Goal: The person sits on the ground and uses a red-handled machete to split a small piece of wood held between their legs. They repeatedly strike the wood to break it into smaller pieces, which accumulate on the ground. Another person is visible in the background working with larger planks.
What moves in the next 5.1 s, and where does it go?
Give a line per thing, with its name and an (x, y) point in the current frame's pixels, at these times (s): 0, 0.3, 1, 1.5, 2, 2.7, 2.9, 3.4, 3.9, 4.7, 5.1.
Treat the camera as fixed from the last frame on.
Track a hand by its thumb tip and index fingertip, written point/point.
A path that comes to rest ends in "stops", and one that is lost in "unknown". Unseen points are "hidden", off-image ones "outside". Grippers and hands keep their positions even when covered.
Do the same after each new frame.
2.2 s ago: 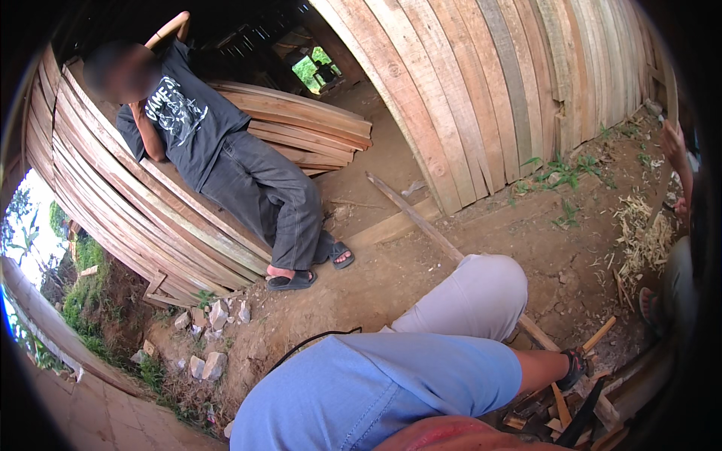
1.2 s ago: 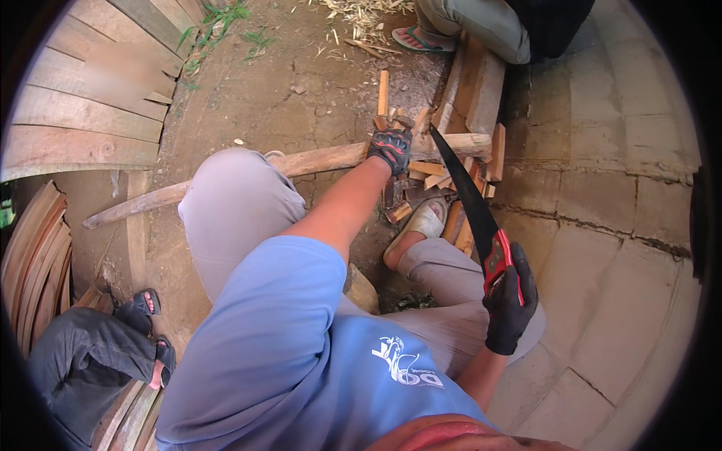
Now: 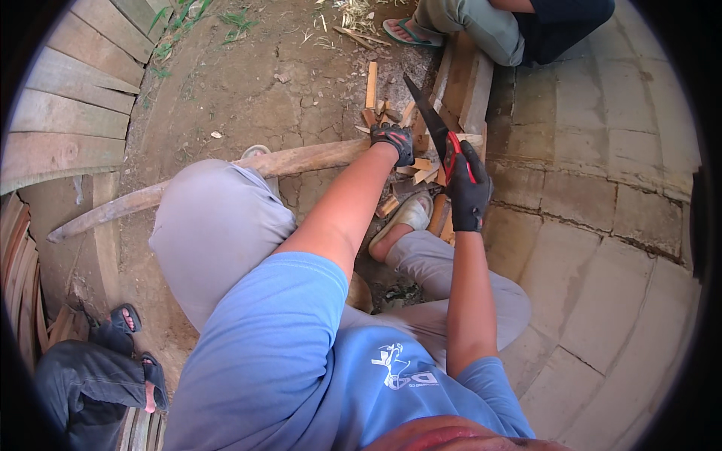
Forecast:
long wooden stick: (272, 163) (274, 163) (273, 163) (204, 172) (200, 176) (207, 175) (206, 175) (203, 174) (199, 175) (280, 162) (284, 159)
right hand: (461, 157)/(465, 147) (453, 161)/(460, 148) (457, 175)/(462, 160) (451, 173)/(455, 156) (457, 169)/(463, 152) (461, 165)/(466, 149) (462, 164)/(466, 149) (461, 165)/(466, 149) (459, 164)/(463, 148) (449, 188)/(459, 146) (445, 192)/(453, 147)

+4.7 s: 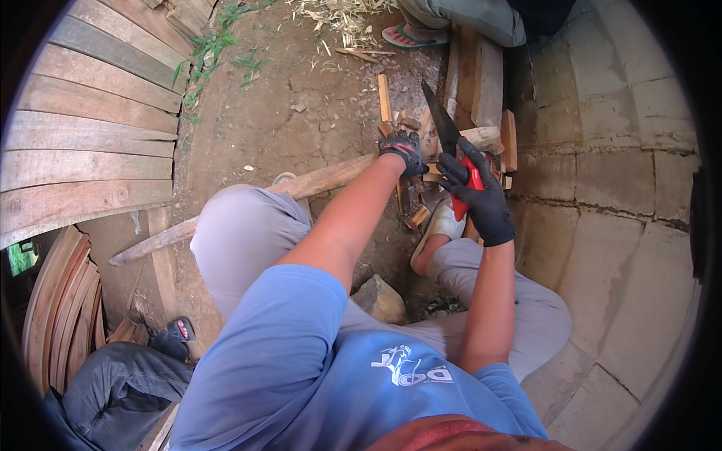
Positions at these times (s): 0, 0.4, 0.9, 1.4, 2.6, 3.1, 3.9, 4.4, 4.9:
red-handled saw with black blade: (450, 140) (452, 138) (450, 140) (453, 151) (474, 194) (472, 200) (463, 189) (471, 187) (466, 191)
left hand: (428, 170)/(411, 139) (429, 171)/(409, 138) (428, 173)/(411, 138) (430, 165)/(414, 135) (430, 166)/(417, 130) (416, 161)/(414, 129) stops
right hand: (457, 190)/(462, 143) (453, 195)/(456, 145) (451, 181)/(466, 144) (465, 182)/(474, 162) (496, 235)/(502, 212) (487, 246)/(494, 221) (474, 233)/(481, 205) (491, 224)/(496, 202) (482, 240)/(499, 210)

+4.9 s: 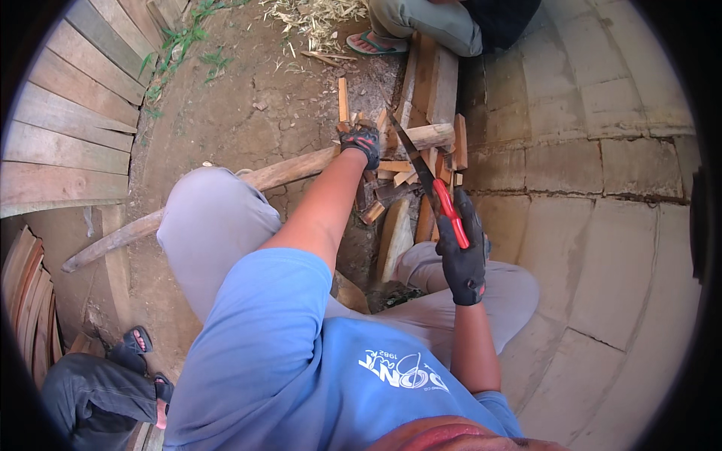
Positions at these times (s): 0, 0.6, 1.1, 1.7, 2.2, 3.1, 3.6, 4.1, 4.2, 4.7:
red-handled saw with black blade: (426, 177) (409, 140) (413, 149) (409, 145) (399, 124) (440, 202) (441, 171) (392, 110) (395, 115) (442, 201)
right hand: (444, 220)/(457, 194) (421, 172)/(426, 155) (432, 186)/(436, 169) (429, 176)/(432, 162) (407, 149)/(411, 133) (462, 244)/(465, 225) (468, 191)/(471, 174) (398, 123)/(404, 112) (408, 134)/(412, 123) (467, 249)/(472, 229)

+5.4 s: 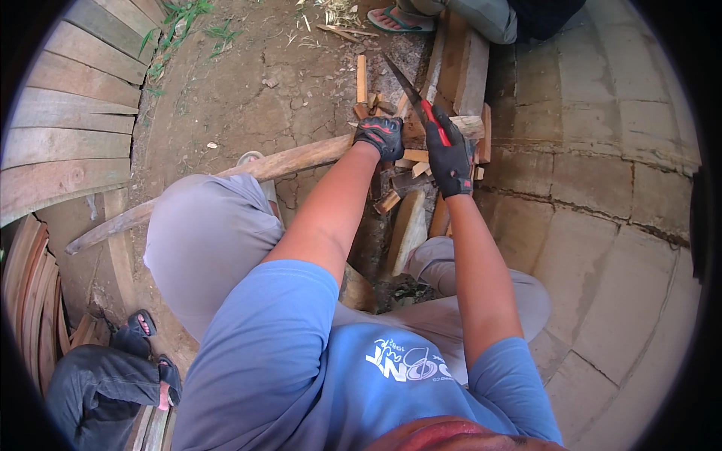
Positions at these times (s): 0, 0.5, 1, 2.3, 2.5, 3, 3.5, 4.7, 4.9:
red-handled saw with black blade: (419, 103) (463, 201) (430, 124) (455, 156) (456, 150) (455, 149) (454, 148) (448, 143) (429, 112)
long wooden stick: (274, 166) (279, 162) (276, 165) (283, 158) (281, 155) (286, 152) (287, 152) (279, 157) (277, 159)
left hand: (395, 145)/(392, 132) (397, 144)/(392, 127) (396, 145)/(390, 129) (397, 146)/(394, 125) stops
right hand: (431, 125)/(437, 112) (483, 251)/(491, 228) (449, 151)/(454, 134) (480, 188)/(486, 172) (483, 184)/(485, 168) (470, 185)/(474, 167) (468, 185)/(471, 167) (467, 180)/(470, 163) (444, 133)/(445, 119)

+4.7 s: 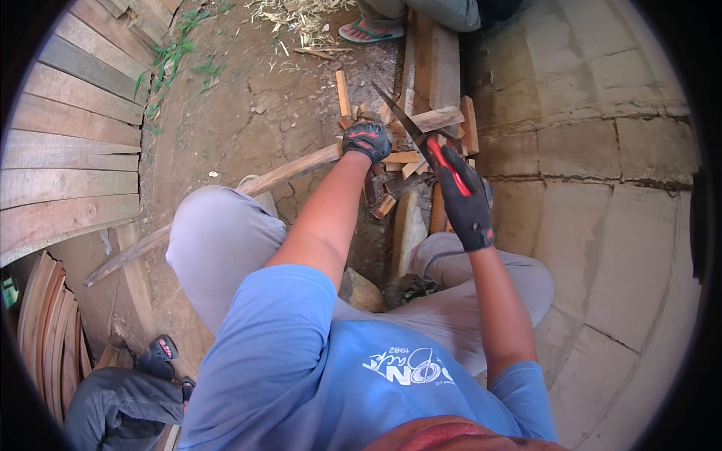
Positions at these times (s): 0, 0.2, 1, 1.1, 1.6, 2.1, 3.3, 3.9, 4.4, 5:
red-handled saw with black blade: (421, 139) (401, 113) (461, 202) (444, 181) (397, 110) (398, 108) (418, 133) (420, 135) (465, 202) (410, 122)
right hand: (444, 170)/(447, 153) (418, 130)/(418, 117) (489, 242)/(494, 221) (472, 221)/(474, 204) (415, 129)/(418, 114) (416, 128)/(420, 113) (444, 158)/(448, 141) (445, 163)/(450, 145) (498, 248)/(503, 224) (433, 142)/(436, 126)

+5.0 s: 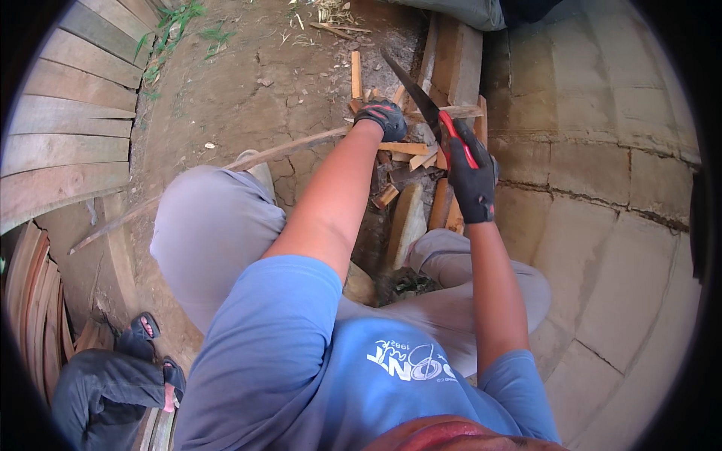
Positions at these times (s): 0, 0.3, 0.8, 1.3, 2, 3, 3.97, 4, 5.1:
red-handled saw with black blade: (433, 115) (422, 97) (478, 200) (447, 143) (414, 93) (480, 210) (453, 154) (460, 164) (431, 107)
right hand: (455, 140)/(458, 124) (444, 117)/(447, 105) (504, 249)/(508, 228) (474, 177)/(476, 159) (429, 103)/(433, 93) (507, 266)/(512, 245) (477, 191)/(479, 170) (485, 206)/(488, 184) (453, 127)/(456, 115)

